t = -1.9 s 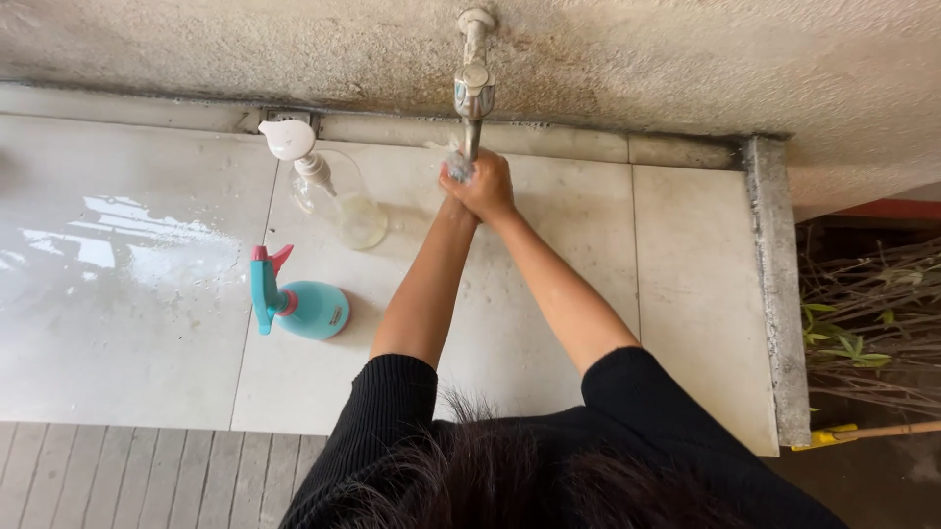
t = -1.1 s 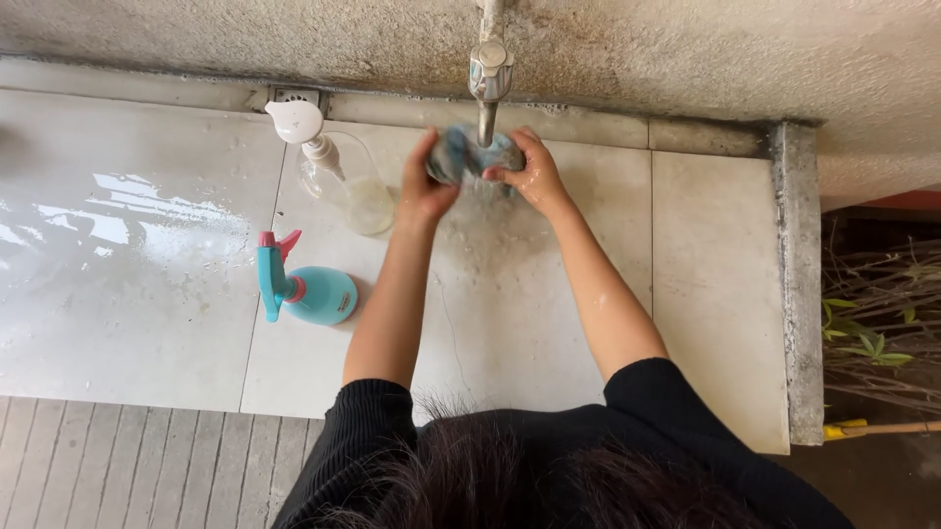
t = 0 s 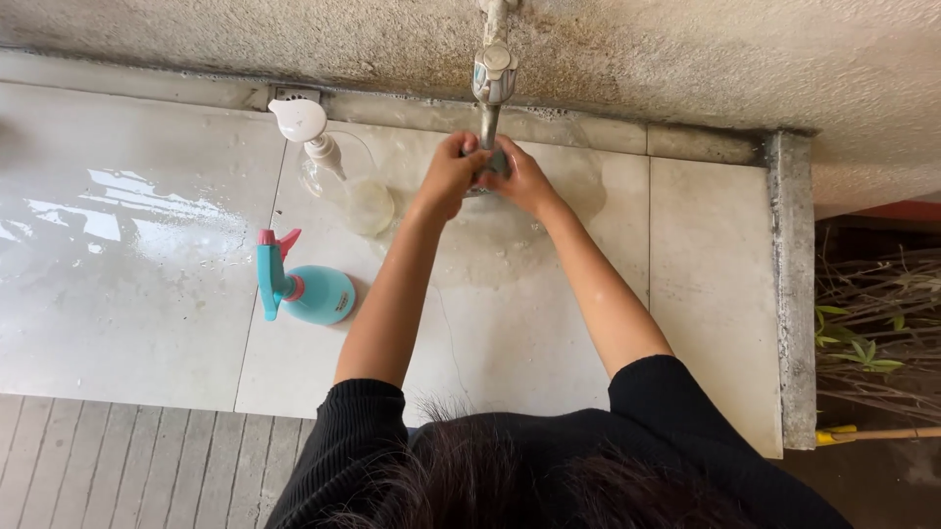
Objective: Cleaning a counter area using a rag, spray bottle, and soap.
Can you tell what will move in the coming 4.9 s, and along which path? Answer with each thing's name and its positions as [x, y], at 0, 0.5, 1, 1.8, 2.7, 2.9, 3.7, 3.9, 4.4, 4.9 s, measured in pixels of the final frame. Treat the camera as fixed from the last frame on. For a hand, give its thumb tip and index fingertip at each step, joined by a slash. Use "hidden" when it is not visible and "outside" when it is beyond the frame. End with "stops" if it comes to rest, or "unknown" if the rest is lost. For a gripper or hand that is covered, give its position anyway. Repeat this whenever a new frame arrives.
blue and grey striped rag: [490, 165] [471, 180] [483, 182] [487, 186] [489, 182] [488, 174] [479, 179] [479, 174] [494, 206] [474, 192]
left hand: [490, 151]/[473, 151] [469, 168]/[482, 167] [476, 132]/[485, 151] [442, 185]/[461, 183] [480, 148]/[479, 135] [469, 140]/[463, 134] [443, 129]/[453, 136] [423, 126]/[446, 127] [479, 144]/[491, 157] [427, 140]/[438, 153]
right hand: [475, 182]/[481, 143] [436, 182]/[459, 174] [484, 121]/[483, 139] [440, 177]/[462, 169] [476, 163]/[475, 144] [476, 166]/[495, 163] [506, 211]/[512, 185] [499, 186]/[518, 164] [475, 152]/[488, 154] [505, 189]/[515, 168]

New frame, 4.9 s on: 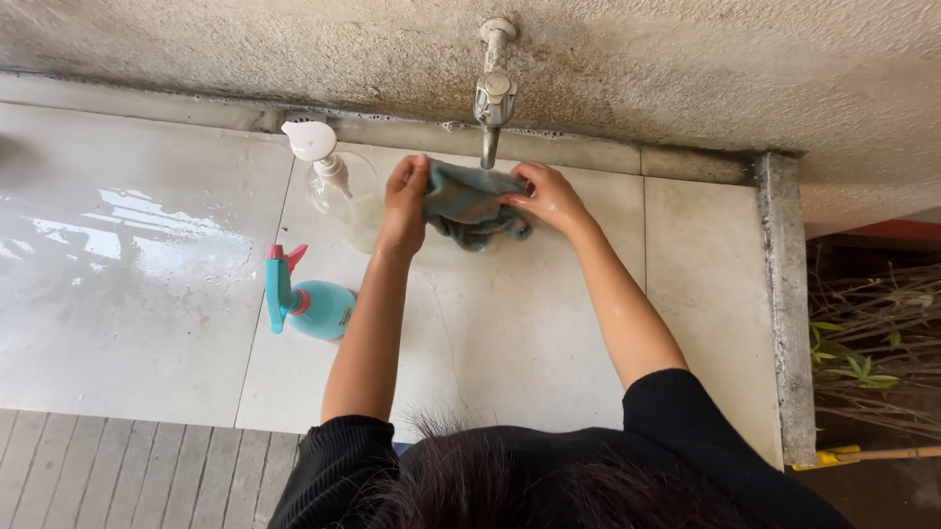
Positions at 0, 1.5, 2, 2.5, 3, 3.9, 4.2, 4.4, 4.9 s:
blue and grey striped rag: [472, 203] [494, 194] [490, 204] [479, 196] [492, 187] [500, 181] [470, 198] [477, 193] [476, 204]
left hand: [426, 153]/[437, 165] [473, 145]/[481, 144] [464, 140]/[476, 170] [434, 165]/[445, 176] [461, 138]/[472, 147] [439, 152]/[441, 158] [435, 138]/[447, 148] [446, 138]/[455, 146] [491, 186]/[477, 161]
right hand: [502, 200]/[512, 180] [505, 220]/[515, 203] [510, 153]/[495, 170] [507, 136]/[490, 151] [513, 150]/[492, 161] [517, 201]/[528, 177] [512, 239]/[514, 189] [479, 217]/[486, 177] [471, 176]/[477, 153]

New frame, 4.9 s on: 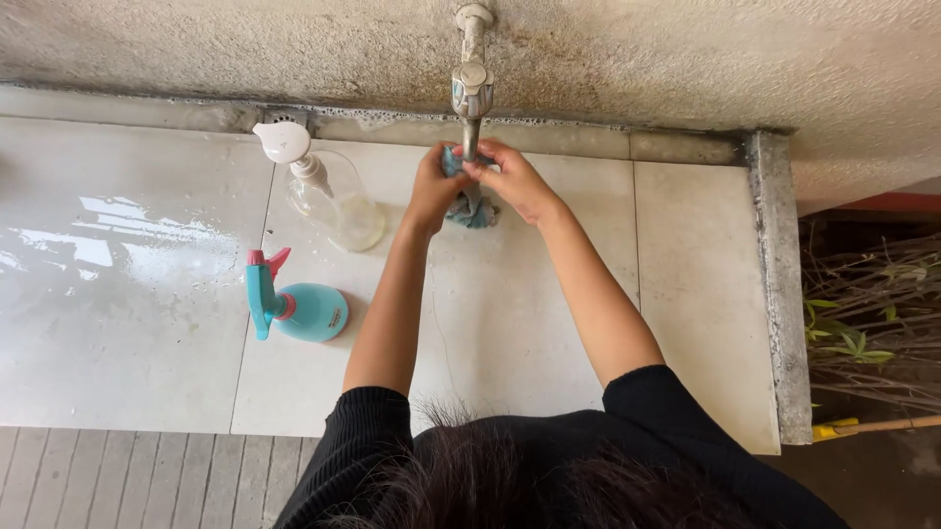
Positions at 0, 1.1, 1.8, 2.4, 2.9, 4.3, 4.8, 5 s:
blue and grey striped rag: [468, 197] [476, 193] [444, 195] [480, 205] [480, 199] [537, 170] [582, 201] [554, 226]
metal tap knob: [472, 87] [472, 87] [457, 73] [457, 15] stops
left hand: [482, 179]/[467, 153] [453, 160]/[460, 149] [441, 163]/[441, 150] [472, 142]/[485, 174] [441, 138]/[448, 163] [541, 127]/[530, 132] [500, 248]/[475, 223] [421, 250]/[394, 238]
right hand: [461, 168]/[466, 145] [504, 170]/[502, 119] [475, 93]/[483, 53] [496, 181]/[491, 183] [490, 152]/[476, 170] [529, 194]/[544, 141] [564, 187]/[607, 159] [533, 236]/[557, 213]

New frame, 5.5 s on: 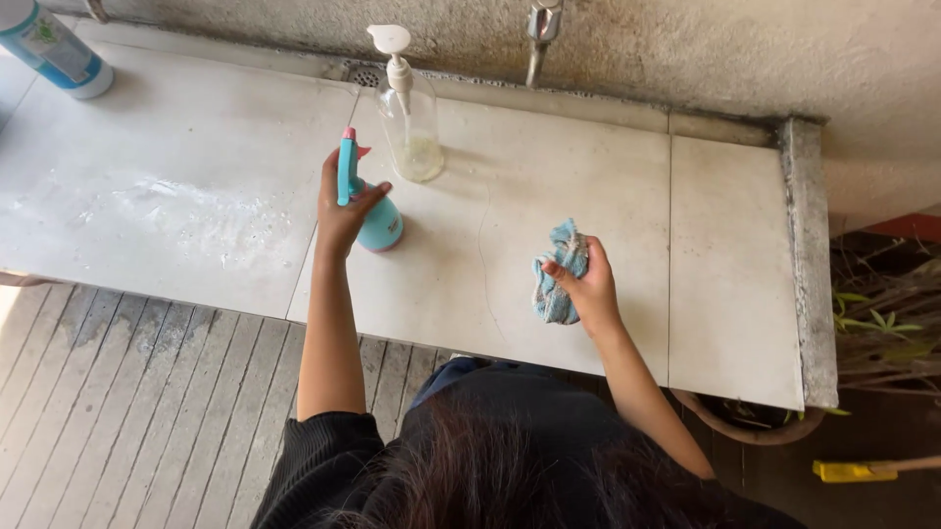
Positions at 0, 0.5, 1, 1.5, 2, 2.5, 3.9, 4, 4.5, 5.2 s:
blue and grey striped rag: [559, 276] [560, 321] stops
turquoise spray bottle body: [376, 220] [487, 279] [511, 270] [512, 272] [518, 285] [516, 255] [530, 281] [529, 279] [530, 284] [506, 237]
turquoise and pink trigger spray head: [350, 163] [481, 217] [530, 239] [529, 240] [534, 249] [546, 225] [534, 218] [532, 214] [526, 210] [534, 191]
left hand: [394, 182]/[346, 146] [506, 236]/[486, 209] [540, 306]/[504, 260] [545, 310]/[508, 273] [549, 321]/[512, 284] [551, 273]/[516, 238] [560, 317]/[545, 251] [559, 316]/[546, 251] [556, 313]/[548, 256] [545, 263]/[501, 216]
right hand: [536, 264]/[560, 248] [498, 267]/[521, 223] [508, 267]/[525, 256] [496, 272]/[508, 273] [501, 290]/[511, 297] [531, 230]/[536, 252] [549, 257]/[559, 229] [550, 249]/[562, 228] [552, 237]/[550, 204] [640, 195]/[641, 198]

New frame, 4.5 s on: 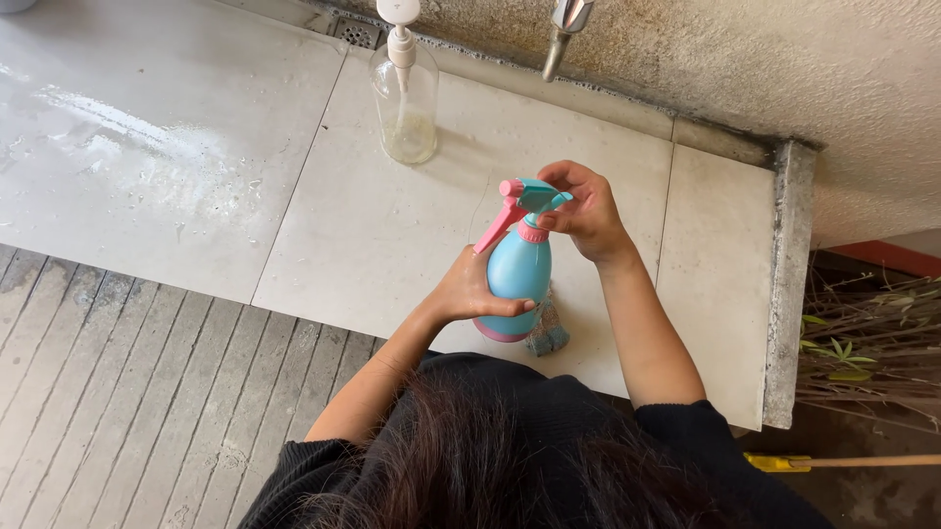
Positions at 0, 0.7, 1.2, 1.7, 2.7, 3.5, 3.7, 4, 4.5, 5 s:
turquoise spray bottle body: [516, 279] [500, 228] [502, 253] [496, 260] [486, 265] [495, 265] [491, 254] [492, 237] [488, 239] [502, 186]
turquoise and pink trigger spray head: [528, 201] [543, 183] [540, 216] [523, 261] [556, 222] [505, 243] [503, 254] [524, 246] [590, 94] [575, 63]
left hand: [533, 306]/[531, 244] [527, 250]/[486, 196] [522, 269]/[488, 227] [517, 277]/[490, 231] [527, 279]/[495, 238] [511, 271]/[486, 245] [515, 271]/[486, 228] [506, 275]/[498, 212] [506, 275]/[476, 194] [521, 217]/[492, 163]
right hand: [538, 225]/[540, 189] [632, 191]/[631, 194] [571, 231]/[558, 231] [571, 208]/[539, 209] [523, 300]/[509, 239] [497, 268]/[522, 197] [497, 267]/[501, 239] [521, 237]/[510, 234] [590, 158]/[587, 113] [611, 1]/outside

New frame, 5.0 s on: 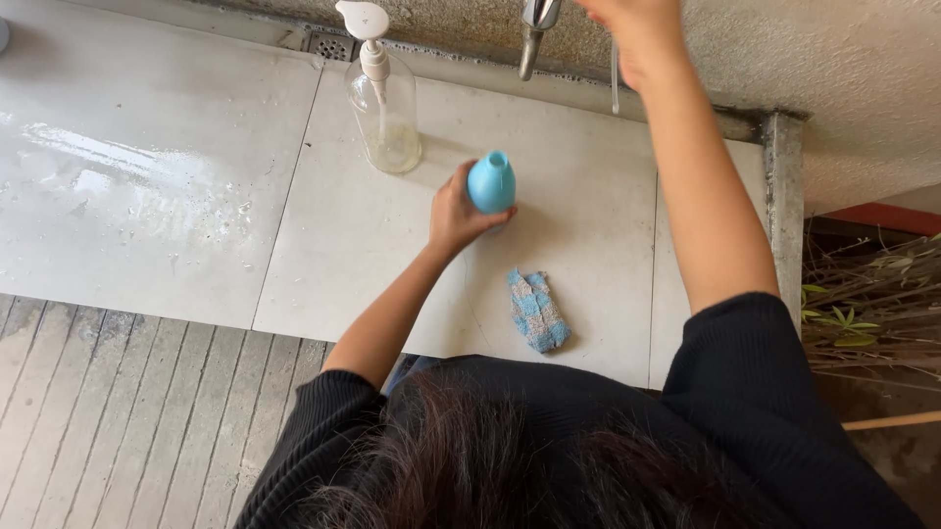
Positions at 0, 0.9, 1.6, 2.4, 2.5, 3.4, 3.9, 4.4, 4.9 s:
turquoise spray bottle body: [491, 184] [501, 135] [501, 132] [503, 132] [503, 130] [503, 130] [505, 170] [506, 239] [502, 233]
turquoise and pink trigger spray head: [550, 55] [525, 10] [523, 6] [526, 2] [526, 1] outside [672, 16] [607, 158] [571, 176]
left hand: [514, 213]/[479, 161] [518, 166]/[487, 117] [519, 165]/[486, 116] [520, 163]/[487, 115] [520, 163]/[487, 115] [520, 161]/[487, 114] [518, 196]/[494, 143] [525, 267]/[497, 217] [518, 263]/[491, 212]
right hand: outside [513, 33]/outside [511, 31]/outside [511, 29]/outside [511, 29]/outside [510, 18]/outside [640, 19]/outside [614, 163]/[583, 156] [560, 180]/[552, 173]

